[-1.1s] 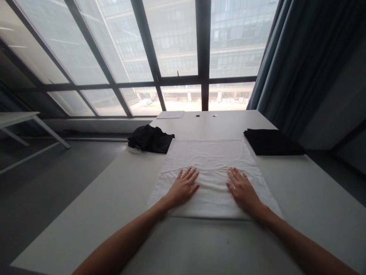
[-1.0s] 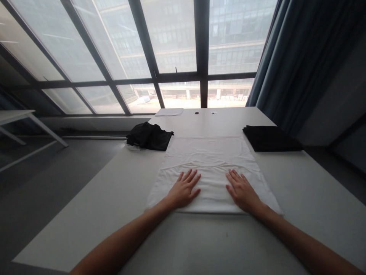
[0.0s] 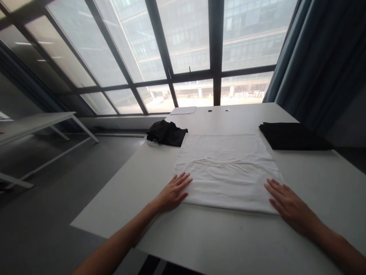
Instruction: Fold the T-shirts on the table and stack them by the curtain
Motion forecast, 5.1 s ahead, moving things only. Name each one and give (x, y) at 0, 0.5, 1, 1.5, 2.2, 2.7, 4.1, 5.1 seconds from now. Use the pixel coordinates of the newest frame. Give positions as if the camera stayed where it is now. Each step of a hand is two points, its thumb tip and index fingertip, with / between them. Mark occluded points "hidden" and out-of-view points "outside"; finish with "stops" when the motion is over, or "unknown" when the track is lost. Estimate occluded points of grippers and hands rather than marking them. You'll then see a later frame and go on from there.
white T-shirt: (224, 167) (226, 167) (228, 169) (229, 182) (226, 158) (224, 155) stops
left hand: (187, 194)/(192, 180) (167, 200)/(173, 194) (164, 197)/(172, 196) (153, 200)/(156, 204) (185, 145)/(184, 148) (197, 145)/(198, 140) (199, 150)/(196, 144) (235, 154)/(235, 147)
right hand: (271, 202)/(264, 186) (294, 216)/(286, 209) (302, 216)/(291, 210) (344, 219)/(337, 218) (267, 144)/(265, 144) (246, 146)/(246, 142) (245, 152)/(248, 146) (240, 154)/(240, 147)

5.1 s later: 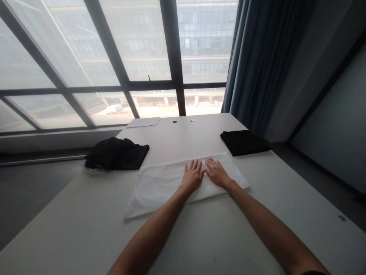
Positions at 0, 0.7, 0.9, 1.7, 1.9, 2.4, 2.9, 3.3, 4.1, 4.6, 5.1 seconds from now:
white T-shirt: (184, 182) (184, 179) (183, 179) (168, 179) (159, 185) (156, 188) stops
left hand: (202, 169)/(202, 161) (203, 171)/(202, 163) (208, 166)/(208, 159) (171, 158)/(171, 151) (149, 171)/(151, 163) (142, 182)/(145, 176) (146, 178)/(145, 167) (159, 181)/(158, 170) (155, 178)/(154, 168) (178, 178)/(181, 174) (183, 180)/(179, 173)
right hand: (207, 168)/(206, 159) (231, 168)/(231, 165) (225, 163)/(222, 157) (192, 190)/(192, 163) (192, 198)/(184, 179) (194, 200)/(180, 189) (191, 202)/(175, 196) (176, 193)/(172, 182) (165, 187)/(167, 175) (186, 170)/(186, 171) (188, 166)/(183, 171)

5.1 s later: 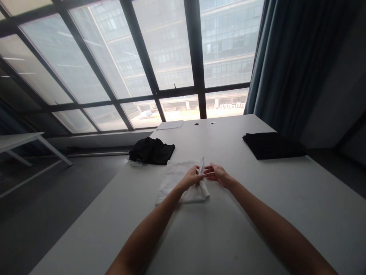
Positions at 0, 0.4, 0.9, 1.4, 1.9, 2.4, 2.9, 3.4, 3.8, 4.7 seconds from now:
white T-shirt: (184, 182) (197, 164) (228, 165) (282, 137) (277, 141) (274, 142) (275, 145) stops
black Nike T-shirt: (154, 151) (154, 151) (154, 151) (154, 151) (154, 151) (154, 151) (154, 151) (156, 152) (174, 164) (204, 178)
left hand: (205, 177)/(202, 170) (198, 147)/(198, 142) (212, 149)/(212, 143) (253, 135)/(250, 131) (257, 139)/(254, 135) (256, 141)/(252, 138) (231, 153)/(230, 145) (178, 160)/(178, 155) (205, 176)/(201, 168) (179, 172)/(178, 168)
right hand: (210, 165)/(206, 169) (213, 167)/(207, 170) (254, 171)/(244, 167) (298, 132)/(291, 132) (291, 137)/(289, 133) (293, 135)/(295, 133) (265, 143)/(266, 140) (216, 173)/(215, 166) (217, 169)/(215, 164) (233, 163)/(232, 159)

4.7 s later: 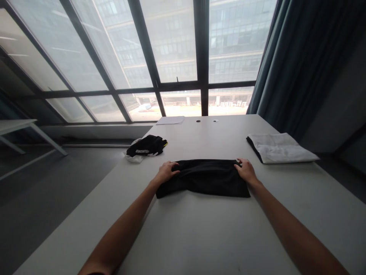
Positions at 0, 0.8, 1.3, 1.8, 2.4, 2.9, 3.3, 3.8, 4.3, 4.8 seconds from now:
black Nike T-shirt: (204, 178) (208, 190) (210, 136) (211, 188) (208, 191) (210, 192) (212, 176) (209, 171) (210, 153) (211, 180)
left hand: (179, 171)/(178, 166) (174, 179)/(175, 176) (169, 128)/(172, 125) (166, 219)/(172, 216) (184, 187)/(189, 178) (189, 170)/(194, 165) (182, 178)/(185, 173) (184, 169)/(187, 167) (183, 149)/(186, 149) (171, 228)/(178, 223)
right hand: (236, 165)/(236, 161) (244, 177)/(240, 174) (255, 125)/(251, 123) (270, 215)/(263, 212) (238, 199)/(227, 190) (224, 202)/(222, 192) (233, 165)/(231, 161) (235, 174)/(233, 173) (237, 152)/(235, 152) (248, 219)/(249, 224)

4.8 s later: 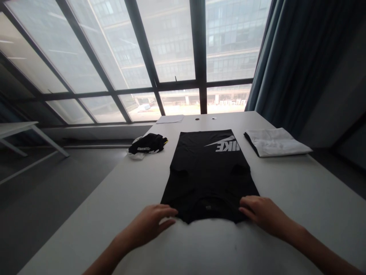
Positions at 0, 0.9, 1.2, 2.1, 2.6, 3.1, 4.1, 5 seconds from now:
black Nike T-shirt: (209, 172) (209, 175) (211, 175) (211, 175) (211, 175) (212, 173) (210, 178) (208, 179)
left hand: (173, 215)/(179, 211) (146, 184)/(143, 175) (185, 187)/(188, 176) (201, 145)/(204, 145) (199, 147)/(205, 146) (194, 136)/(195, 134) (183, 134)/(185, 132) (243, 199)/(249, 188)
right hand: (243, 206)/(244, 210) (284, 189)/(283, 178) (237, 189)/(234, 178) (221, 144)/(215, 143) (224, 144)/(218, 143) (227, 135)/(225, 134) (232, 132)/(229, 130) (281, 189)/(283, 185)

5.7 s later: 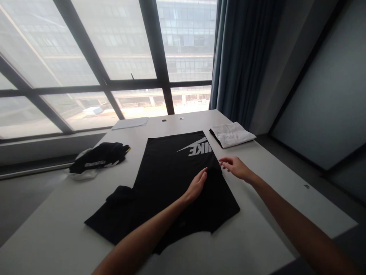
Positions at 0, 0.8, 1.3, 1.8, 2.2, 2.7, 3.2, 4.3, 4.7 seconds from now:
left hand: (208, 174)/(209, 168) (222, 200)/(226, 192) (219, 196)/(218, 196) (222, 202)/(228, 190) (221, 187)/(220, 172) (225, 196)/(229, 180) (231, 231)/(241, 205) (217, 196)/(215, 178) (186, 187)/(189, 176)
right hand: (221, 165)/(218, 163) (218, 166)/(220, 168) (218, 166)/(220, 168) (219, 163)/(220, 167) (219, 164)/(221, 167) (219, 165)/(221, 167) (219, 164)/(222, 167) (214, 171)/(210, 163) (211, 174)/(209, 163)

